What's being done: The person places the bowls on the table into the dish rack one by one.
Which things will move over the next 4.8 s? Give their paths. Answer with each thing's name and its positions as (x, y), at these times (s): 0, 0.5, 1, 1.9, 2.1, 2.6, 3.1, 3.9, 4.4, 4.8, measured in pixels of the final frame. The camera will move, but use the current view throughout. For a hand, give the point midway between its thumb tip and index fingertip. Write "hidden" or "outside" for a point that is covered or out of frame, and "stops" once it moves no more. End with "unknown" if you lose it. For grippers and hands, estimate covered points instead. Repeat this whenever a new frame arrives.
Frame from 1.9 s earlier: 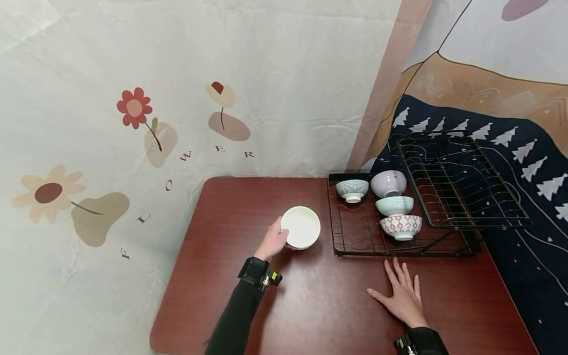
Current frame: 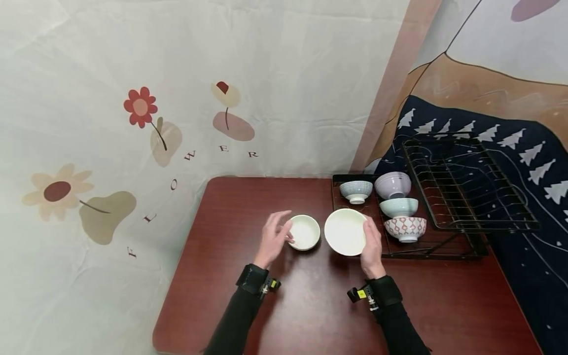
white ribbed bowl: (346, 232) (363, 231) (362, 222) (362, 207) (359, 205) (359, 210) (359, 205) stops
left hand: (294, 218) (274, 242) (275, 251) unknown
right hand: (364, 218) (382, 216) unknown

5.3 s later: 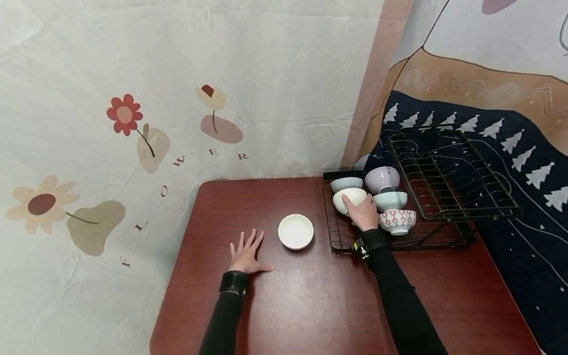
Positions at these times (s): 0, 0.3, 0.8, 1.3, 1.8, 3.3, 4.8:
right hand: (361, 194) (362, 195) (361, 201) (367, 246) (373, 270) (371, 281) (372, 273)

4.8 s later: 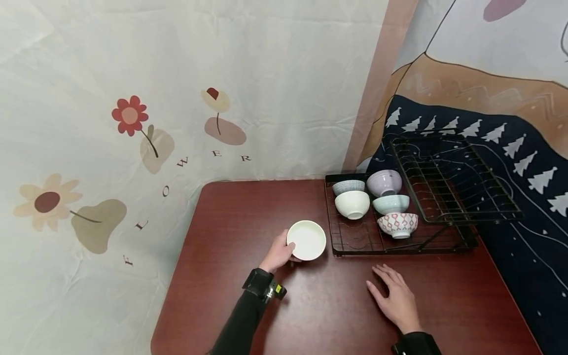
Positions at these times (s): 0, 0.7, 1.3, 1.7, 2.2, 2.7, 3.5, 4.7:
small white bowl: (306, 241) (320, 246) (316, 245) (321, 243) (345, 232) (362, 233) (360, 230) (356, 226)
left hand: (298, 239) (313, 244) (309, 242) (314, 237) (294, 239) (278, 249) (279, 256) (278, 259)
right hand: (373, 276) (332, 232) (321, 246) (325, 245) (351, 233) (370, 231) (367, 223) (364, 218)

